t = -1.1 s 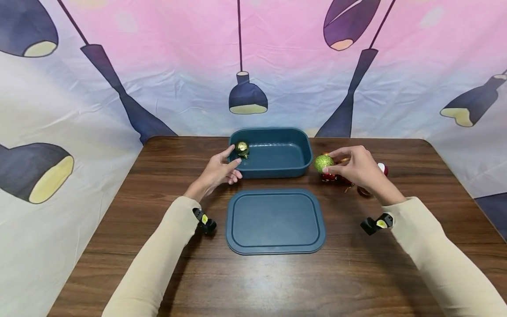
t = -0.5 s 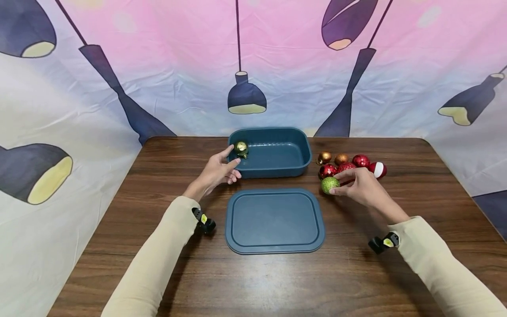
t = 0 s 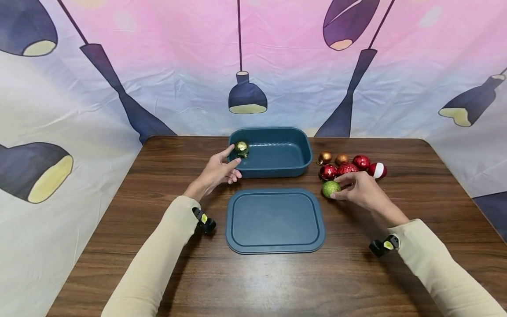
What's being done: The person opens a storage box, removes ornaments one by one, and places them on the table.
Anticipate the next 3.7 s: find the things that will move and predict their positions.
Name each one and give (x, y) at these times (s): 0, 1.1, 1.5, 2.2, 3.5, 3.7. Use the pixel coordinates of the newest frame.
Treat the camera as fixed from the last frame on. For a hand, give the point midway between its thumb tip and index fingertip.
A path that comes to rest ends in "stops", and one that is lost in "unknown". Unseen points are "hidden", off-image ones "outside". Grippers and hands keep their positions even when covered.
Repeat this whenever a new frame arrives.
right hand: (328, 189) (306, 165) (276, 155) (242, 151) (236, 147) (237, 146)

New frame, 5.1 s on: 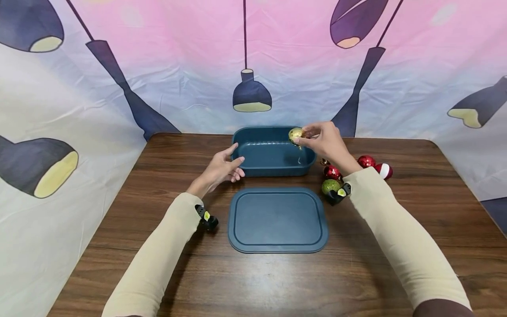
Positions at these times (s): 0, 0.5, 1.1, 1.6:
shiny gold-green ball ornament: hidden (317, 140) (341, 154) (352, 175)

